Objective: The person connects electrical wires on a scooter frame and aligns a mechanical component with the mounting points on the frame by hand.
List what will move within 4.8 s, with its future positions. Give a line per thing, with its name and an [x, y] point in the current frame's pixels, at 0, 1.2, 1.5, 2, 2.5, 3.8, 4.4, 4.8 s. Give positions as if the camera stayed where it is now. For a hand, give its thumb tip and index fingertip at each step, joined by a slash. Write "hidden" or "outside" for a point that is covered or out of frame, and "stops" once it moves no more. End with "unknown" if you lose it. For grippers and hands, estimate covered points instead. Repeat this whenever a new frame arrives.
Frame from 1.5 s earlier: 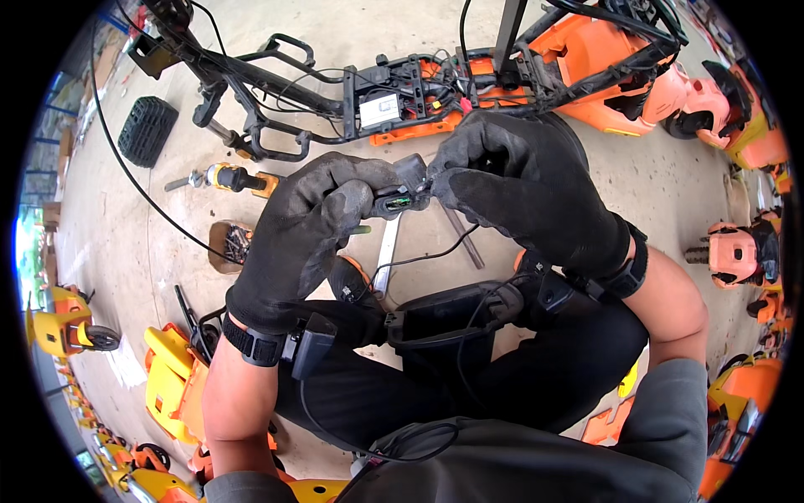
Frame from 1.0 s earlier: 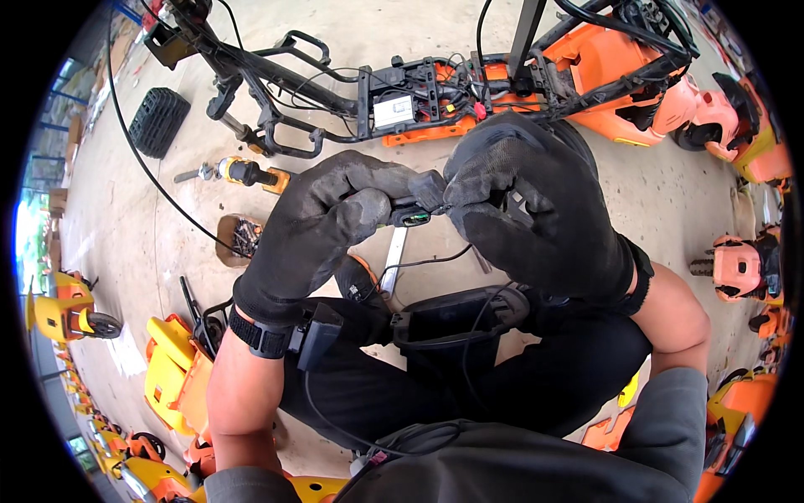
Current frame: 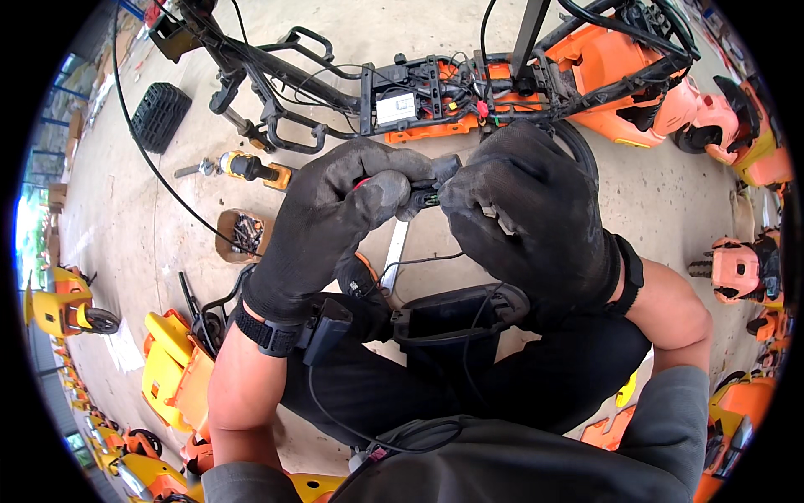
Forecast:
black cable with fuse holder and blue plug: [425, 197] [427, 195] [421, 180] [415, 174] [422, 173] [434, 198] [420, 199] [425, 209]
small green blade fuse: hidden hidden hidden [461, 156] [459, 167] [428, 170] [422, 155] [424, 165]
left hand: [398, 179]/[420, 169] [410, 173]/[420, 177] [378, 146]/[408, 161] [382, 149]/[412, 157] [397, 172]/[410, 156] [408, 188]/[403, 169] [392, 163]/[402, 157] [399, 171]/[409, 165]
right hand: [467, 211]/[466, 194] [454, 206]/[456, 183] [467, 181]/[476, 157] [473, 172]/[457, 143] [474, 180]/[452, 151] [481, 194]/[472, 172] [456, 181]/[443, 139] [461, 153]/[453, 144]

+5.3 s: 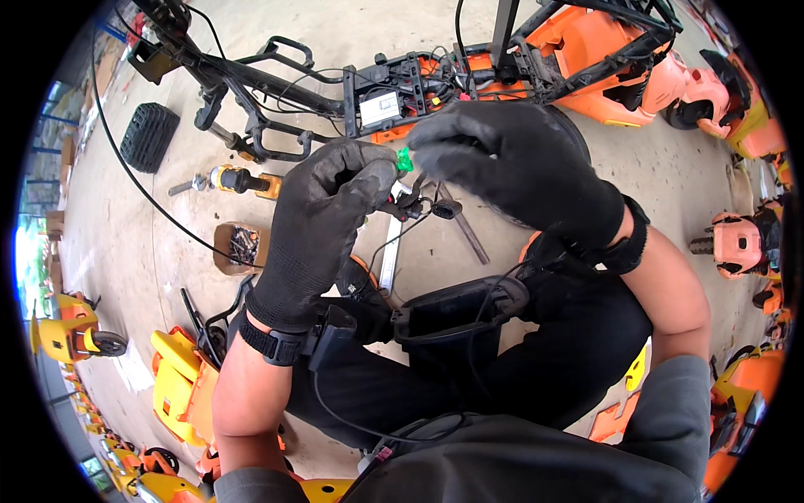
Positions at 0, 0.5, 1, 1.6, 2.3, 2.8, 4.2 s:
black cable with fuse holder and blue plug: [407, 205] [393, 201] [388, 191] [394, 162] [366, 176] [386, 175] [391, 174]
small green blade fuse: [404, 160] [423, 170] [416, 154] [456, 139] [422, 183] [429, 172] [420, 172]
left hand: [377, 169]/[391, 163] [350, 157]/[370, 147] [358, 159]/[375, 146] [368, 169]/[373, 139] [333, 174]/[359, 155] [354, 176]/[364, 152] [361, 179]/[371, 158]
right hand: [438, 158]/[436, 146] [433, 180]/[424, 167] [428, 161]/[436, 164] [466, 133]/[471, 140] [448, 203]/[428, 182] [442, 197]/[447, 164] [442, 193]/[441, 164]

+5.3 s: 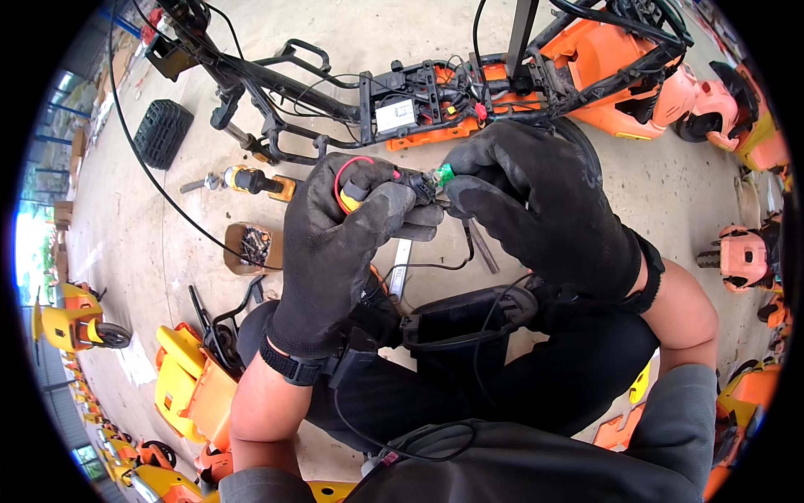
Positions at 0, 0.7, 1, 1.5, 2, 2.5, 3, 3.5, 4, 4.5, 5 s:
black cable with fuse holder and blue plug: [418, 187] [420, 192] [420, 193] [423, 196] [418, 196] [414, 210] [403, 216] [404, 196] [408, 195] [410, 205] [394, 194]
small green blade fuse: [443, 175] [445, 186] [444, 189] [445, 190] [437, 194] [433, 212] [426, 222] [425, 194] [432, 201] [435, 202] [420, 194]
left hand: [391, 192]/[397, 178] [387, 188]/[396, 182] [399, 199]/[397, 188] [402, 204]/[396, 190] [398, 205]/[392, 186] [380, 209]/[390, 184] [373, 202]/[388, 176] [375, 198]/[381, 168] [387, 211]/[388, 173] [374, 191]/[392, 169] [346, 165]/[391, 175]
right hand: [461, 193]/[471, 174] [467, 209]/[461, 172] [471, 214]/[457, 173] [474, 219]/[453, 173] [469, 218]/[455, 174] [449, 232]/[453, 191] [447, 234]/[434, 204] [435, 223]/[450, 178] [434, 227]/[453, 186] [447, 233]/[450, 186] [445, 226]/[448, 173]

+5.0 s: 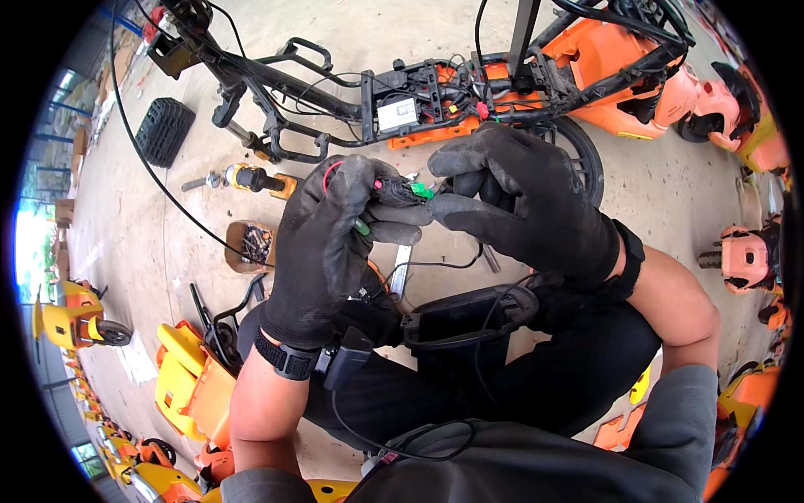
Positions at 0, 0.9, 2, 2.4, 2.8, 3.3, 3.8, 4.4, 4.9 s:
black cable with fuse holder and blue plug: [396, 191] [409, 198] [418, 196] [426, 204] [429, 203] [412, 189] [389, 212] [380, 222] [382, 218]
small green blade fuse: [422, 191] [435, 197] [438, 190] [440, 192] [450, 192] [490, 106] [467, 243] stops
left hand: [348, 162]/[393, 172] [368, 168]/[401, 184] [374, 168]/[407, 178] [399, 187]/[412, 179] [392, 190]/[413, 178] [369, 181]/[393, 172] [339, 204]/[371, 169] [334, 210]/[370, 162] [341, 200]/[376, 158]
right hand: [447, 223]/[450, 170] [448, 221]/[450, 190] [456, 209]/[457, 181] [458, 214]/[459, 188] [466, 203]/[464, 181] [497, 128]/[494, 122] [509, 175]/[511, 157] [461, 211]/[454, 187] [471, 216]/[460, 193]

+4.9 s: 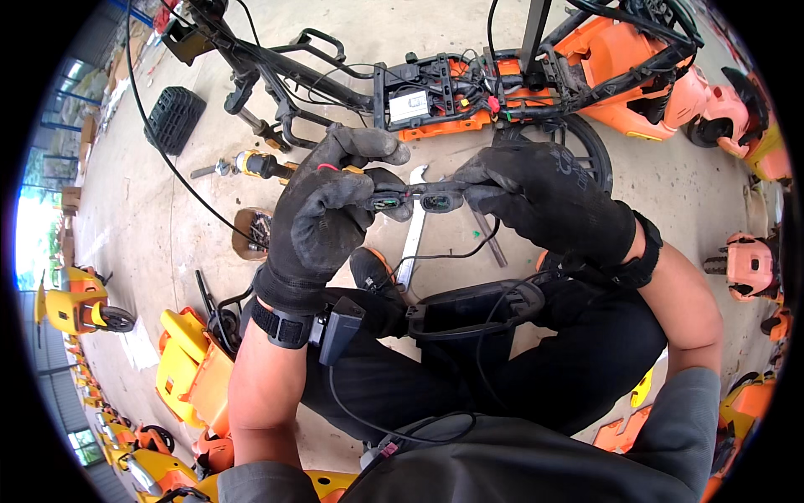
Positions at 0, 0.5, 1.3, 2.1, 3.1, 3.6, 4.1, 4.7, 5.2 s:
black cable with fuse holder and blue plug: [392, 200] [399, 174] [406, 149] [480, 133] [438, 72] [361, 13] [211, 252] [40, 237] [84, 289]
left hand: [353, 179]/[388, 141] [345, 142]/[396, 144] [313, 130]/[382, 113] [326, 147]/[327, 125] [343, 162]/[342, 158] [331, 91]/[339, 104] [81, 133]/[82, 110] unknown
right hand: [481, 202]/[470, 179] [488, 188]/[481, 180] [487, 183]/[481, 163] [488, 160]/[482, 157] [645, 54]/[614, 26] [545, 94]/[520, 93] [510, 128]/[497, 128] [507, 133]/[497, 128] [515, 134]/[505, 132]

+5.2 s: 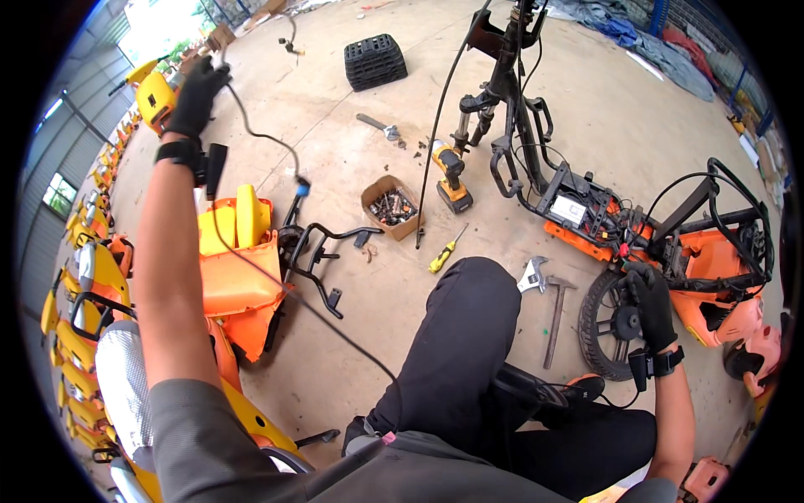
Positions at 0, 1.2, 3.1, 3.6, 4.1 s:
black cable with fuse holder and blue plug: [236, 98] [444, 131] stops
thick black cable with red and blue plugs: [685, 177] [685, 177] [780, 282] hidden [712, 343]
left hand: [231, 72]/[233, 61] [629, 226]/[626, 222] [604, 266]/[605, 246] [596, 272]/[598, 248] [645, 328]/[663, 312]
right hand: [635, 275]/[629, 271] [621, 296]/[623, 294] unknown

